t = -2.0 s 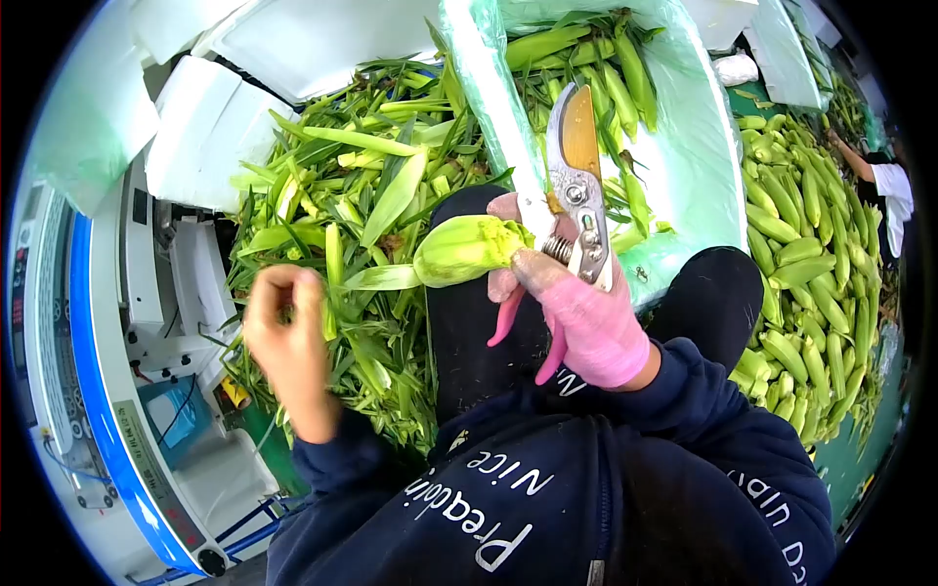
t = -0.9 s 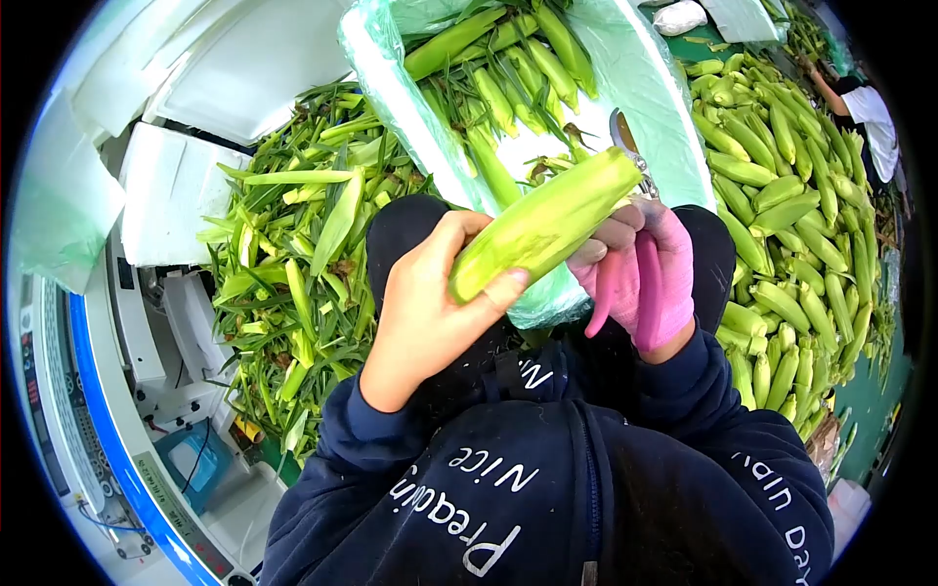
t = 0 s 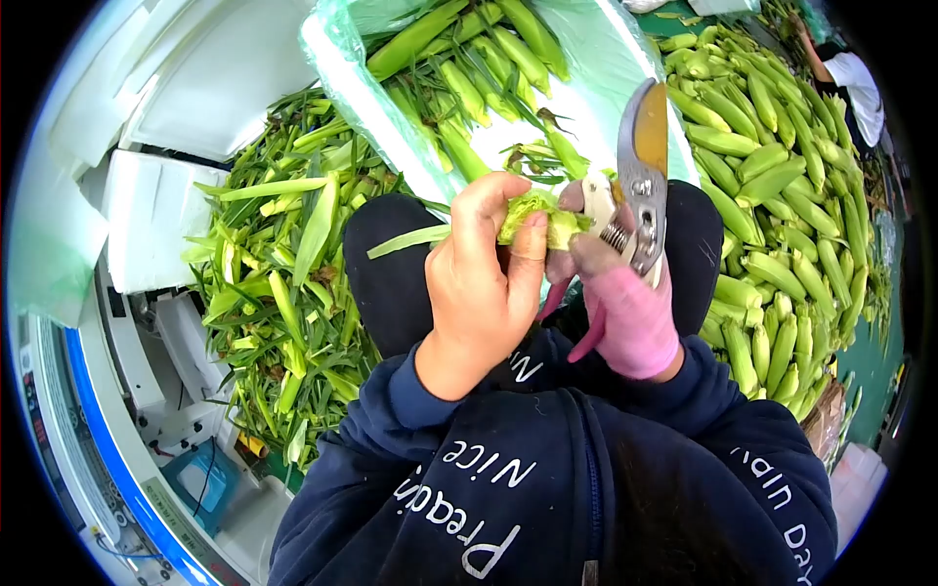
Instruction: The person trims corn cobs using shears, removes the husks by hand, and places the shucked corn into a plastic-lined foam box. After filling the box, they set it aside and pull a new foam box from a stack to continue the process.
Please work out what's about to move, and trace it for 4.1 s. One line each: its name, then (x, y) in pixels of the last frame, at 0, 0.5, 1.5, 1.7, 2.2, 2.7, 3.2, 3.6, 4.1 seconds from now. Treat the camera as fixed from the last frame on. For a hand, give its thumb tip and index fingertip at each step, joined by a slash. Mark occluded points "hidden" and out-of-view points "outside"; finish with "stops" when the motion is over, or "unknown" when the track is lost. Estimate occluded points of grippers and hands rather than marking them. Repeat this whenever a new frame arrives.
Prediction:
pink-handled pruning shears: (627, 212) (695, 212) outside outside (663, 335) (715, 201) (468, 262) (304, 251) (396, 268)
green ear of corn: (536, 223) (621, 215) outside hidden hidden hidden hidden hidden hidden
green ear of corn: hidden hidden hidden hidden (483, 169) (554, 121) (371, 292) (297, 379) (335, 327)
left hand: (543, 216)/(505, 179) (353, 281)/(350, 277) (504, 128)/(498, 127) (509, 94)/(506, 88) (476, 141)/(472, 139) (553, 84)/(547, 85) (374, 310)/(424, 262) (314, 413)/(321, 351) (417, 347)/(341, 281)
right hand: (583, 237)/(563, 203) (716, 207)/(719, 239) outside outside (681, 364)/(630, 327) (707, 249)/(677, 180) (480, 315)/(431, 246) (297, 296)/(297, 274) (373, 337)/(373, 309)

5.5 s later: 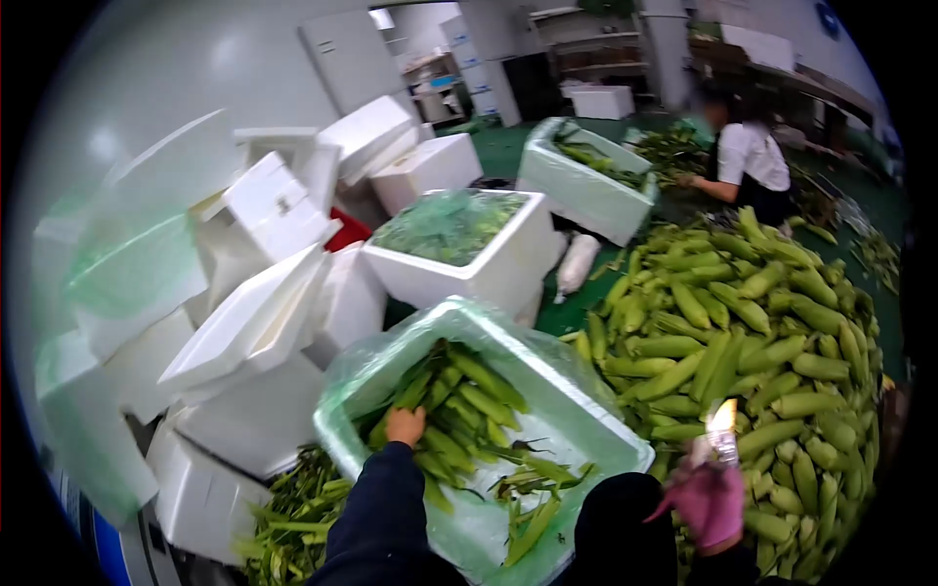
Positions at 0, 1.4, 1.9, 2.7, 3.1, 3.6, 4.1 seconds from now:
pink-handled pruning shears: (712, 451) outside outside outside outside outside outside
green ear of corn: (410, 398) (427, 546) outside outside outside outside outside
left hand: (419, 408)/(409, 417) (408, 522)/(434, 522) outside outside outside outside outside
right hand: (720, 461)/(703, 446) outside/(491, 584) outside outside outside outside outside

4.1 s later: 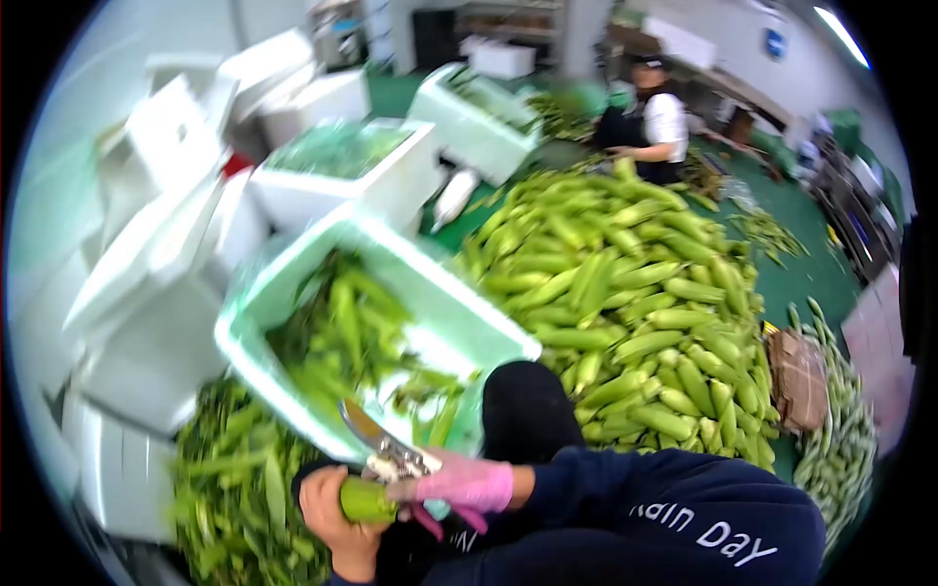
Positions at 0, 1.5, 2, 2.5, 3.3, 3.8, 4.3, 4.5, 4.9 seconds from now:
pink-handled pruning shears: (396, 460) (474, 389) (475, 405) (550, 348) (611, 364) (564, 389) (560, 365) (465, 352) (312, 414)
green ear of corn: (363, 500) (447, 431) (444, 448) (490, 391) hidden hidden hidden hidden hidden
green ear of corn: (346, 315) (346, 315) (346, 315) (346, 315) (346, 298) (380, 307) (375, 297) (368, 345) (260, 447)
left hand: (392, 502)/(341, 473) (435, 442)/(420, 405) (426, 444)/(402, 398) (397, 402)/(404, 384) (364, 304)/(345, 292) (382, 305)/(390, 304) (383, 287)/(359, 261) (390, 375)/(346, 339) (286, 469)/(234, 440)
right hand: (390, 492)/(377, 483) (469, 426)/(451, 394) (464, 441)/(445, 407) (538, 356)/(526, 333) (602, 369)/(594, 358) (543, 404)/(567, 369) (546, 400)/(551, 361) (460, 393)/(455, 337) (340, 438)/(314, 398)

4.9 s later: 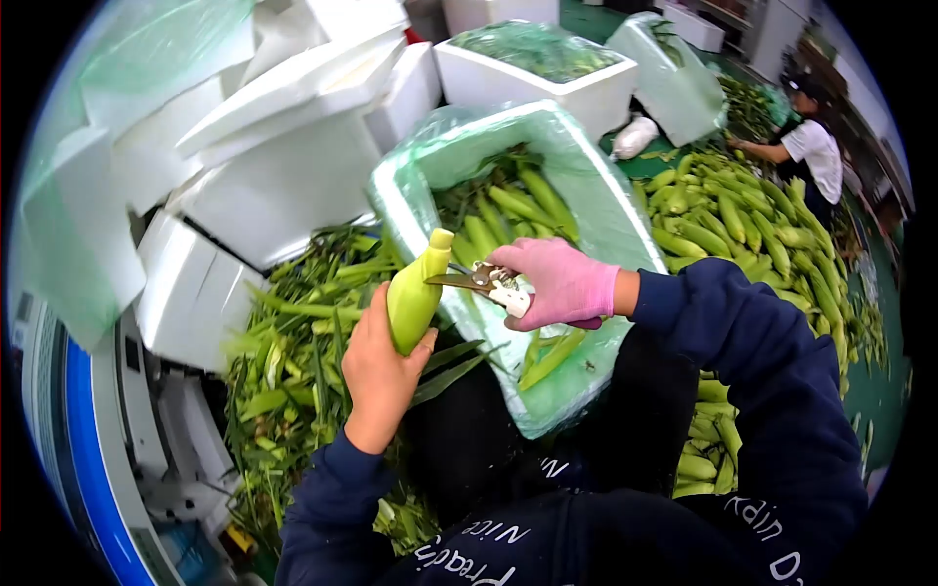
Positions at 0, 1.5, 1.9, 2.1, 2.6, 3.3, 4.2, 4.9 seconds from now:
pink-handled pruning shears: (491, 284) (390, 378) (416, 388) (450, 395) (432, 403) (413, 391) (505, 348) (612, 326)
green ear of corn: (413, 300) (365, 427) (370, 434) (341, 442) (367, 454) (375, 453) (491, 375) (613, 323)
left hand: (430, 335)/(385, 284) (361, 423)/(329, 397) (333, 404)/(365, 385) (316, 416)/(378, 416) (362, 430)/(415, 445) (390, 426)/(370, 395) (458, 402)/(464, 336) (590, 335)/(583, 306)
right hand: (513, 320)/(498, 268) (379, 405)/(371, 396) (419, 436)/(396, 380) (467, 438)/(431, 389) (459, 430)/(439, 418) (431, 391)/(425, 365) (514, 383)/(501, 354) (597, 350)/(601, 319)

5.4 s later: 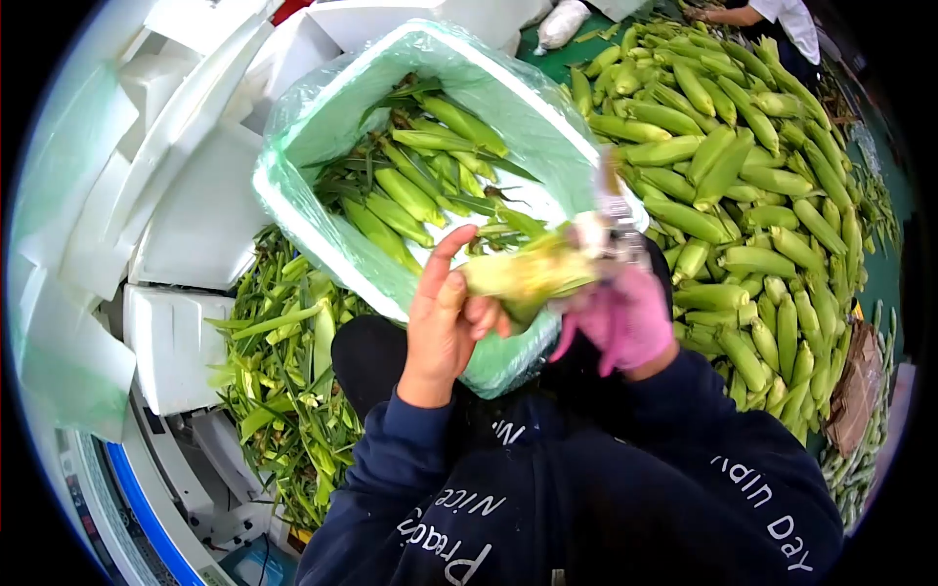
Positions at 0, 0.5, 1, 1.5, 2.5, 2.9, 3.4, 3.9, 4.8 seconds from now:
pink-handled pruning shears: (613, 237) (854, 245) (697, 219) (580, 310) (288, 404) (355, 436) (338, 421) (313, 440) (369, 405)
green ear of corn: (407, 195) (406, 198) (416, 207) (421, 371) (312, 465) (319, 468) (301, 465) (300, 424) (338, 451)
left hand: (456, 266)/(468, 228) (423, 214)/(405, 217) (414, 223)/(439, 220) (416, 375)/(465, 362) (312, 456)/(294, 431) (306, 456)/(327, 429) (249, 457)/(265, 433) (273, 440)/(278, 422) (404, 464)/(322, 396)
right hand: (607, 256)/(577, 224) (847, 232)/(836, 220) (671, 239)/(680, 199) (550, 372)/(543, 282) (287, 440)/(292, 411) (377, 472)/(348, 429) (350, 458)/(336, 425) (325, 438)/(291, 416) (364, 455)/(356, 423)

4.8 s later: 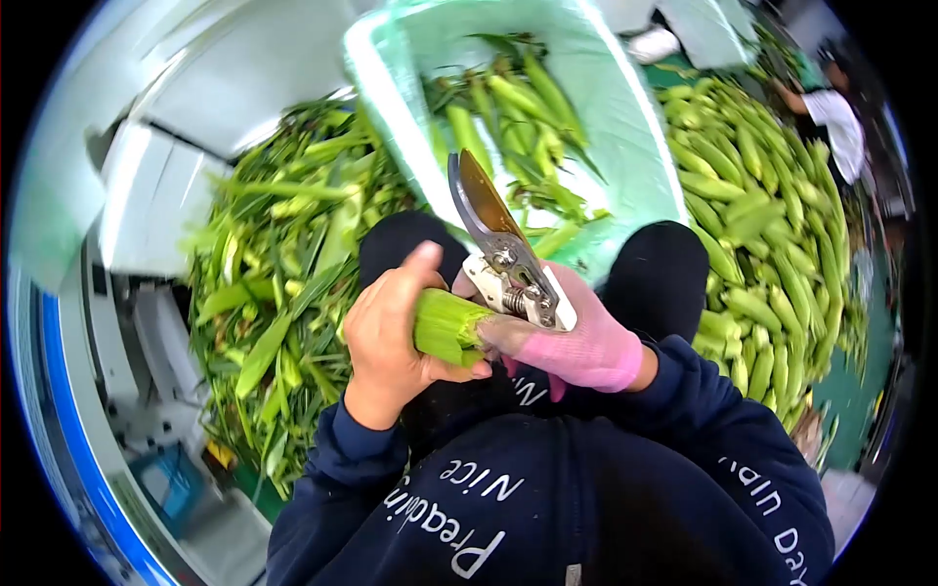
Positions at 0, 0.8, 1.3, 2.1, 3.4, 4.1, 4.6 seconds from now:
pink-handled pruning shears: (510, 271) (828, 262) (809, 273) (499, 255) (335, 324) (332, 309) (383, 421)
green ear of corn: (444, 325) (770, 214) hidden hidden hidden hidden hidden
green ear of corn: (441, 149) (441, 149) (493, 158) (403, 318) (284, 311) (288, 297) (279, 362)
left hand: (502, 365)/(430, 250) (523, 108)/(511, 110) (491, 129)/(488, 140) (427, 330)/(409, 266) (230, 340)/(249, 299) (230, 334)/(246, 291) (226, 372)/(265, 340)
right hand: (482, 336)/(466, 296) (818, 265)/(809, 241) (801, 261)/(801, 251) (513, 298)/(486, 220) (348, 344)/(329, 282) (337, 332)/(326, 273) (411, 464)/(377, 446)

